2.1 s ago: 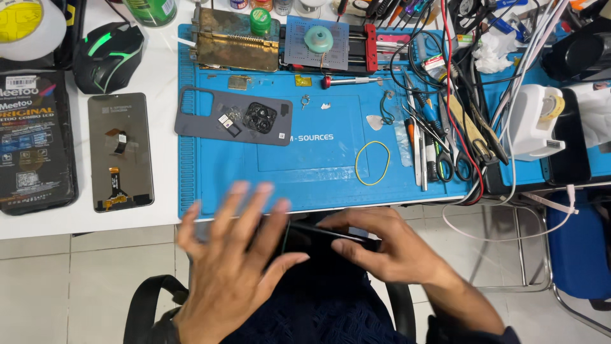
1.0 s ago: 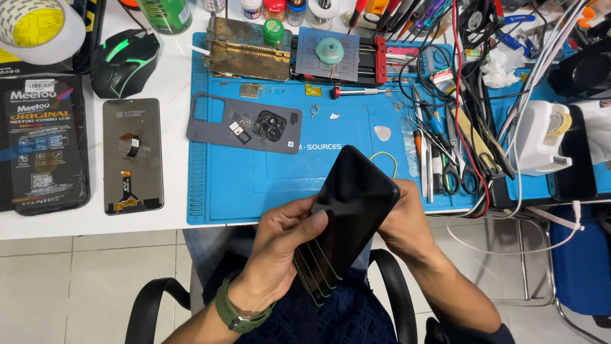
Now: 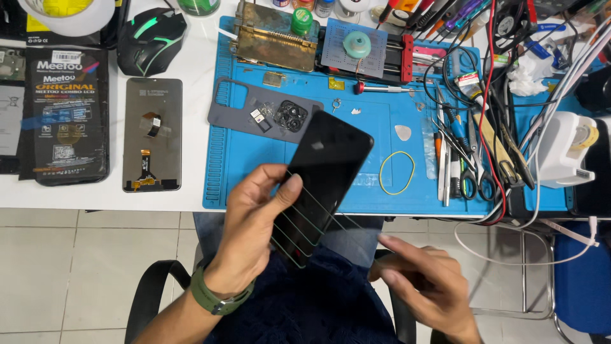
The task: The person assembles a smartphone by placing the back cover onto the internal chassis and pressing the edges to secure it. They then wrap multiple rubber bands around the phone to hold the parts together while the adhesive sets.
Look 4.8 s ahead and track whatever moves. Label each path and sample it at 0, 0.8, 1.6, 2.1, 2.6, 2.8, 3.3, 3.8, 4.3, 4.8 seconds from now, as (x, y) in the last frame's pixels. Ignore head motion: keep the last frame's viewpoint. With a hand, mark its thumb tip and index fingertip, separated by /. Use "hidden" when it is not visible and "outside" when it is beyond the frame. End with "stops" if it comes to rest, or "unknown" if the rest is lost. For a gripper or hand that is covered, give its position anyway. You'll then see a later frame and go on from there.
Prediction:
black smartphone: (320, 186) (355, 207) (371, 271) (359, 239) (357, 233) (359, 240) (358, 226) (341, 252) (338, 253) (338, 292)
green rubber band: (339, 218) (355, 202) (371, 269) (391, 206) (384, 198) (389, 199) (372, 190) (352, 212) (350, 213) (343, 239)
left hand: (300, 182)/(298, 175) (329, 201)/(324, 170) (349, 249)/(357, 227) (349, 235)/(347, 210) (338, 229)/(331, 205) (339, 228)/(335, 203) (343, 242)/(324, 197) (323, 259)/(312, 211) (323, 263)/(309, 210) (317, 294)/(312, 222)
right hand: (387, 273)/(383, 249) (375, 241)/(383, 242) (410, 232)/(395, 224) (402, 219)/(412, 216) (406, 217)/(417, 217) (415, 221)/(423, 219) (404, 219)/(407, 193) (398, 220)/(387, 217) (384, 226)/(382, 195) (379, 288)/(361, 225)

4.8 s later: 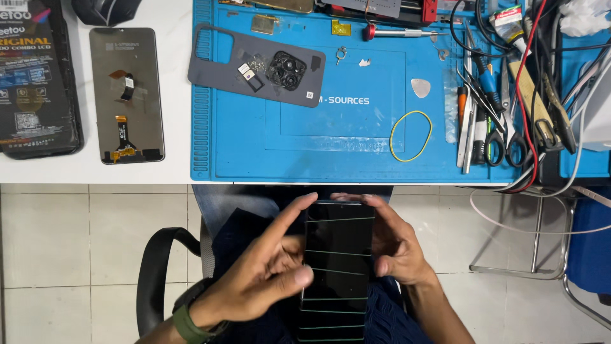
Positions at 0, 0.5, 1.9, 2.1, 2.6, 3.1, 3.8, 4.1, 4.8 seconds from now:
black smartphone: (336, 272) (340, 274) (341, 270) (336, 270) (336, 270) (336, 270) (353, 186) (364, 183) (353, 179)
green rubber band: (340, 219) (343, 222) (348, 220) (343, 219) (341, 218) (343, 218) (369, 144) (395, 148) (378, 138)
left hand: (312, 276)/(309, 195) (312, 245)/(322, 202) (319, 274)/(291, 205) (315, 284)/(306, 243) (313, 284)/(303, 265) (314, 282)/(301, 264) (324, 225)/(288, 172) (317, 225)/(302, 207) (310, 219)/(294, 203)
right hand: (381, 268)/(364, 197) (387, 251)/(373, 204) (393, 244)/(378, 207) (385, 276)/(369, 205) (373, 280)/(369, 202) (380, 270)/(371, 203) (363, 224)/(367, 193) (370, 218)/(377, 194) (373, 217)/(367, 193)

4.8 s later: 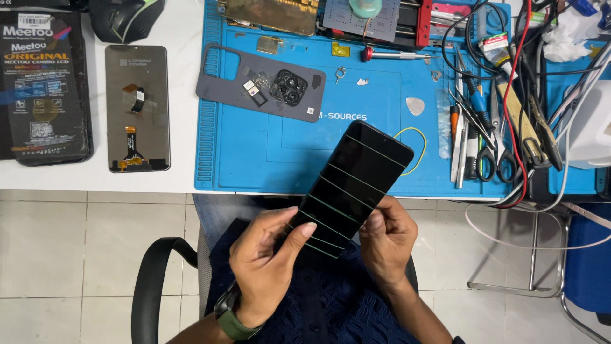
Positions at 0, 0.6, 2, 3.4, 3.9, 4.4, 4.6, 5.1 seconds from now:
black smartphone: (351, 189) (350, 197) (328, 206) (317, 215) (341, 243) (345, 268) (335, 218) (298, 134)
yellow rubber band: (410, 151) (410, 151) (410, 151) (410, 151) (410, 150) (371, 182) (353, 181) (290, 154)
green rubber band: (375, 151) (372, 156) (334, 169) (323, 172) (353, 194) (376, 225) hidden hidden
left hand: (310, 227)/(293, 211) (311, 233)/(301, 201) (299, 211)/(294, 185) (304, 185)/(283, 143) (341, 197)/(335, 169) (360, 219)/(372, 184) (313, 164)/(313, 140) (263, 93)/(231, 79)
right hand: (370, 227)/(364, 203) (366, 234)/(359, 205) (353, 229)/(371, 197) (354, 230)/(361, 193) (419, 169)/(419, 169) (388, 192)/(377, 167) (402, 230)/(427, 207) (362, 235)/(376, 213)

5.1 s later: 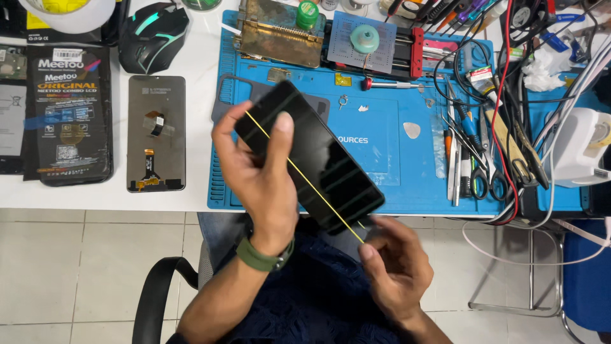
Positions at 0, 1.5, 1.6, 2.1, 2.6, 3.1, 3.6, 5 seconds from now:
black smartphone: (310, 158) (323, 206) (324, 208) (327, 210) (328, 205) (317, 197) (315, 194) (363, 180)
yellow rubber band: (304, 176) (323, 208) (325, 211) (327, 212) (328, 206) (318, 198) (318, 194) (366, 180)
green rubber band: hidden (304, 175) (306, 177) (311, 162) (307, 155) (302, 146) (297, 146) (376, 132)
left hand: (281, 123)/(251, 109) (297, 174)/(273, 161) (301, 173)/(283, 154) (309, 171)/(304, 148) (279, 154)/(299, 131) (263, 145)/(298, 119) (259, 149)/(284, 134) (339, 220)/(300, 187)
right hand: (368, 252)/(380, 231) (379, 258)/(401, 221) (380, 258)/(391, 230) (372, 266)/(384, 238) (368, 258)/(376, 226) (343, 265)/(369, 227) (340, 265)/(368, 217) (376, 215)/(384, 186)

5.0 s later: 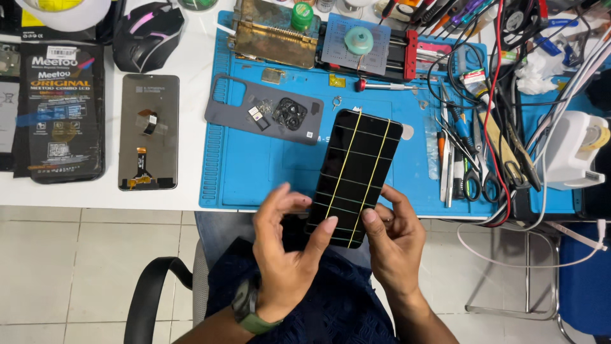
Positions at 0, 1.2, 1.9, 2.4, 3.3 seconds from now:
black smartphone: (354, 179) (354, 182) (361, 159) (352, 169) (348, 177)
yellow rubber band: (357, 179) (354, 183) (363, 159) (354, 169) (341, 176)
green rubber band: (368, 131) (376, 141) (353, 114) (338, 127) hidden
left hand: (328, 218)/(290, 185) (305, 235)/(289, 224) (300, 152)/(302, 104) (305, 141)/(306, 112) (307, 216)/(281, 130)
right hand: (368, 214)/(377, 186) (352, 236)/(372, 195) (399, 196)/(398, 157) (394, 201)/(386, 161) (367, 209)/(349, 192)

